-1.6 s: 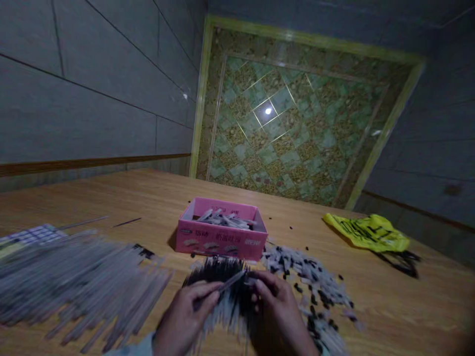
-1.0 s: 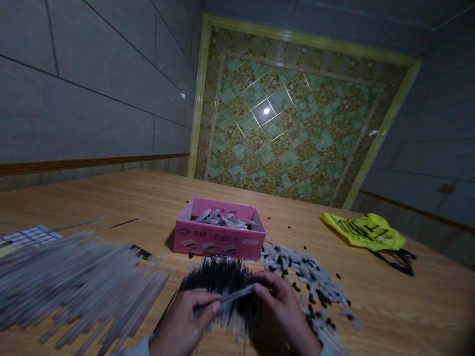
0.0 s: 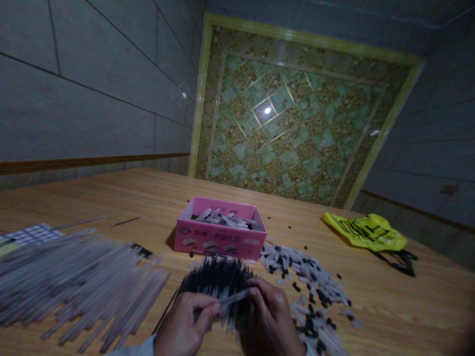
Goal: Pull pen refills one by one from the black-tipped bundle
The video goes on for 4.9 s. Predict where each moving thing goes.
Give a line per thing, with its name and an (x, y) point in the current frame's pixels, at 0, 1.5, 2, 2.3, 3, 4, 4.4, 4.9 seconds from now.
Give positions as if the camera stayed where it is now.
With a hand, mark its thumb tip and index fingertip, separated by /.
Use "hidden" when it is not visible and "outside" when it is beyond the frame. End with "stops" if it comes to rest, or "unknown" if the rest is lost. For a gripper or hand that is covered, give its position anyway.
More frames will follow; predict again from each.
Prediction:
translucent pen barrel: (232, 299) (245, 265) (252, 240) (240, 224) hidden hidden hidden hidden
translucent pen barrel: hidden hidden hidden hidden (213, 268) (200, 280) (201, 280) (205, 278)
black-tipped pen refill: hidden hidden hidden hidden hidden (253, 290) (245, 300) (231, 277)
left hand: (220, 301)/(219, 329) (177, 267)/(172, 273) (151, 286)/(162, 283) (157, 293)/(166, 288) (216, 279)/(216, 276) (203, 278)/(204, 276) stops
right hand: (252, 288)/(243, 295) (267, 269)/(270, 294) (271, 250)/(270, 253) (256, 226)/(254, 229) (267, 285)/(265, 288) (251, 294)/(251, 291) (248, 305)/(251, 304) (251, 287)/(250, 271)

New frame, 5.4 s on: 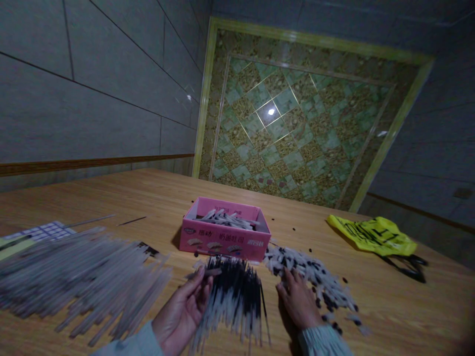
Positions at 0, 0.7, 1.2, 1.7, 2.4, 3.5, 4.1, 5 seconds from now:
translucent pen barrel: (205, 274) (207, 276) (208, 278) (210, 281) (212, 284) stops
left hand: (203, 278)/(204, 271) (204, 278)/(205, 272) (205, 279)/(205, 274) (211, 281)/(210, 276) (215, 284)/(211, 279) (217, 282)/(213, 277) (220, 283)/(212, 278) (222, 285)/(214, 282)
right hand: (283, 284)/(285, 269) (275, 288)/(267, 274) (273, 291)/(268, 285) (246, 291)/(244, 284) (242, 298)/(241, 283) (242, 299)/(243, 296) (241, 300)/(241, 297) (243, 299)/(241, 302)

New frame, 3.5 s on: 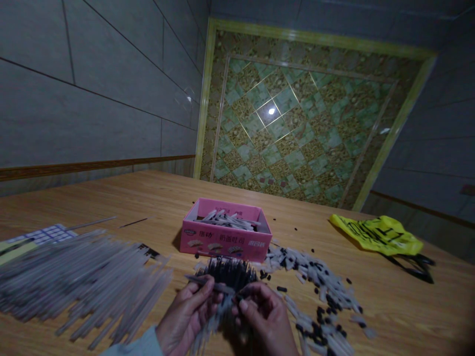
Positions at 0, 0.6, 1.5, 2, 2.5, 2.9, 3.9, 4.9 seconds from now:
translucent pen barrel: (212, 285) (213, 288) (212, 289) (214, 291) (213, 290) (215, 291) (214, 292) (227, 289)
left hand: (217, 284)/(213, 279) (220, 285)/(212, 280) (223, 287)/(214, 284) (221, 286)/(214, 285) (220, 286)/(215, 286) (221, 285)/(215, 286) (222, 287)/(217, 288) (225, 290)/(230, 291)
right hand: (243, 301)/(244, 298) (241, 302)/(242, 300) (243, 301)/(242, 304) (243, 301)/(244, 318) (242, 306)/(243, 315) (241, 306)/(242, 315) (238, 309)/(240, 328) (265, 278)/(265, 276)

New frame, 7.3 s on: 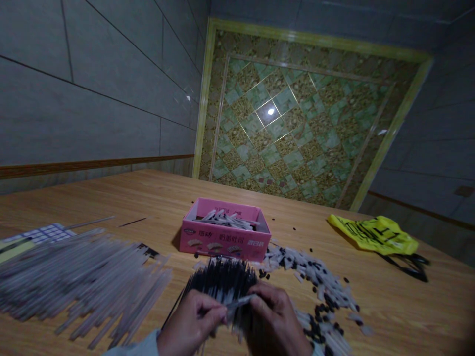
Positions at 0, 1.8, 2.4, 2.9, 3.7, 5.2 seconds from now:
translucent pen barrel: (235, 305) (247, 217) hidden hidden hidden hidden
right hand: (250, 297)/(246, 304) (263, 221)/(262, 226) (273, 282)/(267, 280) (272, 295)/(266, 292) (265, 337)/(269, 324) (264, 313)/(260, 315)

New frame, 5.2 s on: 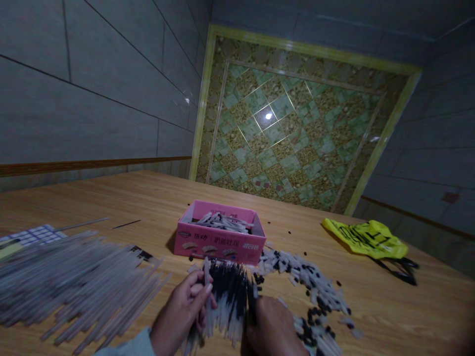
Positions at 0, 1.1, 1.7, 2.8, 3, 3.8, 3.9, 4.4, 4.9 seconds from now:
translucent pen barrel: (207, 280) (184, 276) (191, 279) (201, 283) (202, 283) (205, 291) stops
left hand: (212, 282)/(212, 282) (185, 270)/(190, 266) (192, 271)/(193, 269) (202, 280)/(203, 280) (204, 281)/(203, 281) (214, 287)/(208, 288) stops
right hand: (257, 317)/(254, 319) (253, 299)/(252, 304) (254, 298)/(253, 304) (271, 300)/(264, 297) (261, 291)/(257, 290) (235, 304)/(234, 300) (235, 305)/(233, 302) (236, 306)/(235, 309) (236, 300)/(233, 309)

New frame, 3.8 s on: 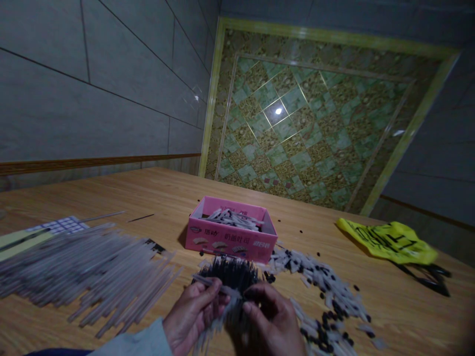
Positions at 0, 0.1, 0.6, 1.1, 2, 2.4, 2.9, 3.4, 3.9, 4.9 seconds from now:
translucent pen barrel: (217, 287) (217, 287) (217, 288) (217, 286) (218, 290) (217, 287) (215, 283) (236, 298) (239, 301) (243, 307)
translucent pen cap: hidden hidden hidden hidden hidden hidden hidden (261, 286) (263, 292) (257, 303)
left hand: (225, 283)/(219, 284) (225, 283)/(219, 284) (227, 286)/(219, 285) (227, 284)/(220, 284) (227, 285)/(220, 287) (226, 282)/(221, 286) (220, 278)/(227, 277) (234, 304)/(240, 295) (233, 305)/(238, 299) (237, 310)/(234, 335)
right hand: (247, 303)/(245, 298) (247, 304)/(245, 300) (248, 305)/(246, 307) (247, 298)/(245, 307) (247, 299)/(249, 321) (255, 297)/(258, 318) (289, 299)/(292, 306) (265, 289)/(261, 282) (266, 291)/(262, 287) (256, 305)/(251, 308)

